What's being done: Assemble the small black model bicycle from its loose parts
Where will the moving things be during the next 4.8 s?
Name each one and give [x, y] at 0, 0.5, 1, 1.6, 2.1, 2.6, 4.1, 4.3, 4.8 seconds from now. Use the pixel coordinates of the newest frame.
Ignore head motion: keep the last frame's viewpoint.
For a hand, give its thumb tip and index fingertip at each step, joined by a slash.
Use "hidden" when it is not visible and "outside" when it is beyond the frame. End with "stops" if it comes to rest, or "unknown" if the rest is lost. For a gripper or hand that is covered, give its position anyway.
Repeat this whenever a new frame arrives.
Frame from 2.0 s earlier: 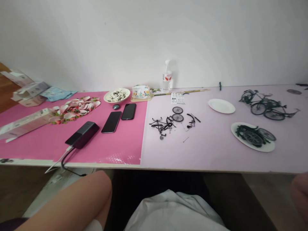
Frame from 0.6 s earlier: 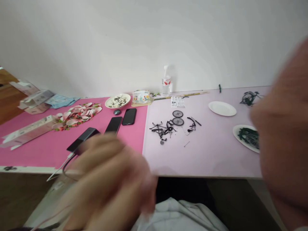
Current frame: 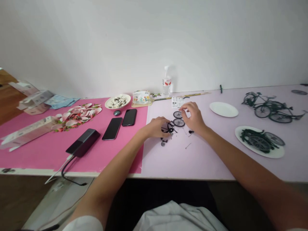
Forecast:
black model bicycle frame: [162, 127] [165, 125] [163, 117] [170, 116] [171, 117] stops
left hand: [169, 136]/[172, 124] [172, 131]/[171, 118] [169, 121]/[166, 107] [168, 117]/[168, 108] [170, 118]/[168, 119] [169, 118]/[168, 122] [168, 118]/[172, 115] stops
right hand: [184, 112]/[180, 113] [176, 116]/[174, 117] [170, 120]/[170, 123] [177, 113]/[175, 115] [175, 113]/[175, 112] [175, 113]/[174, 112] [171, 118]/[169, 115] [170, 119]/[169, 116] [169, 120]/[167, 118]

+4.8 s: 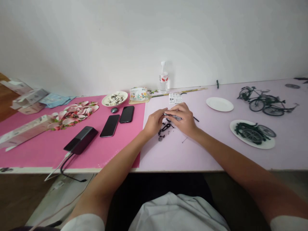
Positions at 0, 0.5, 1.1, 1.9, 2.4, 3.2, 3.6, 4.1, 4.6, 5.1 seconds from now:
black model bicycle frame: [169, 115] [168, 115] [166, 109] [157, 108] [154, 107] [153, 111] stops
left hand: [164, 115]/[169, 110] [161, 116]/[169, 112] [162, 109]/[162, 111] [147, 103]/[152, 106] [147, 100]/[149, 104] [151, 114]/[153, 113] [153, 115]/[153, 111] [157, 115]/[153, 112] [158, 118]/[157, 116] [158, 117]/[156, 115]
right hand: [165, 116]/[163, 114] [165, 116]/[163, 115] [171, 110]/[172, 112] [172, 111]/[168, 118] [161, 123]/[160, 124] [162, 124]/[160, 126] [163, 122]/[161, 126] [163, 119]/[162, 125] [165, 118]/[164, 127] [165, 119]/[166, 121]

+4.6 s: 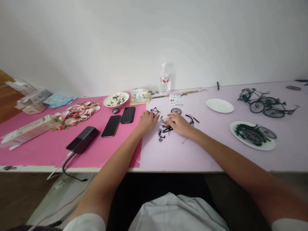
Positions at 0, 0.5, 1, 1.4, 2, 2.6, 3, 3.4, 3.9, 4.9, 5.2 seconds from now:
small black spoked wheel: [175, 119] [175, 119] [175, 119] [177, 119] [181, 115] [187, 117] stops
tiny black crank arm: hidden [165, 119] [169, 116] [167, 113] [166, 114] [167, 115] [167, 114] [167, 114] [167, 113] [167, 111] [167, 111]
tiny silver chainring: hidden hidden hidden [185, 129] [185, 129] [185, 129] [185, 130] [184, 130] [178, 115] [168, 117] [168, 117]
left hand: [159, 118]/[158, 117] [159, 117]/[157, 116] [169, 120]/[170, 120] [166, 117]/[166, 120] [165, 116]/[165, 120] [166, 117]/[165, 121] [165, 117]/[165, 120] [165, 117]/[165, 119] [168, 115]/[167, 117] stops
right hand: [165, 119]/[165, 127] [166, 119]/[166, 121] [171, 113]/[169, 113] [175, 123]/[173, 117] [180, 112]/[178, 114] [181, 118]/[183, 119] [185, 134]/[186, 133] [185, 134]/[185, 133] [174, 117]/[179, 118] [170, 121]/[172, 121] [168, 122]/[171, 122]

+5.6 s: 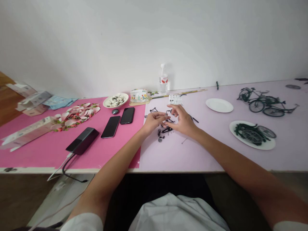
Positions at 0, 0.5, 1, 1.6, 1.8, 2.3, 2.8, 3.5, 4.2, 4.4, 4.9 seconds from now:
left hand: [169, 117]/[166, 116] [168, 116]/[166, 118] [167, 114]/[167, 117] [168, 117]/[167, 118] [168, 117]/[167, 118] [168, 116]/[168, 118] [167, 116]/[167, 118] [167, 116]/[167, 117] [167, 115]/[167, 117] [165, 113]/[165, 114] [165, 112]/[167, 111]
right hand: [167, 123]/[167, 108] [167, 122]/[166, 112] [167, 122]/[166, 112] [166, 123]/[165, 114] [166, 122]/[166, 114] [167, 122]/[166, 113] [167, 122]/[165, 114] [167, 122]/[166, 113] [166, 121]/[167, 112] [166, 119]/[168, 110] [167, 114]/[166, 120]

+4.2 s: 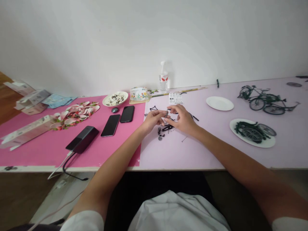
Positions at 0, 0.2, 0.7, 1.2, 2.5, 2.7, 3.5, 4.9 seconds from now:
tiny black crank arm: [167, 111] [165, 109] [167, 110] [168, 112] [168, 113] [168, 113] [163, 106] [159, 103]
tiny silver chainring: [167, 114] [164, 113] hidden hidden [167, 115] [167, 115] [163, 110] [159, 107]
left hand: [167, 113]/[167, 115] [165, 112]/[165, 112] [165, 110]/[167, 110] [167, 112]/[168, 112] [167, 116]/[168, 113] [167, 116]/[169, 114] [167, 110]/[163, 111] [162, 107]/[162, 107]
right hand: [166, 119]/[167, 110] [166, 117]/[168, 108] [168, 113]/[166, 118] [168, 110]/[166, 116] [169, 108]/[168, 117] [170, 107]/[168, 117] [169, 106]/[167, 116] [172, 108]/[175, 108]

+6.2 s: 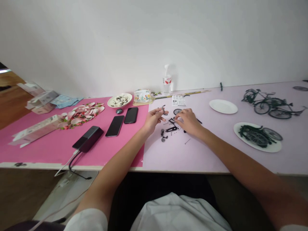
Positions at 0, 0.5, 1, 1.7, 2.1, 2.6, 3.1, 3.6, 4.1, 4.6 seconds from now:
black model chain guard: [172, 129] [175, 128] [177, 127] [179, 122] [176, 120] hidden hidden hidden hidden hidden
left hand: [165, 110]/[164, 111] [165, 110]/[165, 111] [165, 111]/[164, 111] [165, 111]/[164, 111] [165, 111]/[164, 112] [166, 111]/[164, 112] [166, 111]/[164, 112] [167, 112]/[165, 112] [167, 112]/[165, 112] [171, 115]/[168, 114]
right hand: [175, 120]/[175, 121] [175, 124]/[174, 124] [173, 126]/[175, 126] [176, 121]/[173, 117] [173, 123]/[170, 117] [170, 124]/[168, 119] [170, 125]/[168, 121] [170, 123]/[168, 122] [173, 117]/[171, 119] [173, 114]/[171, 115]

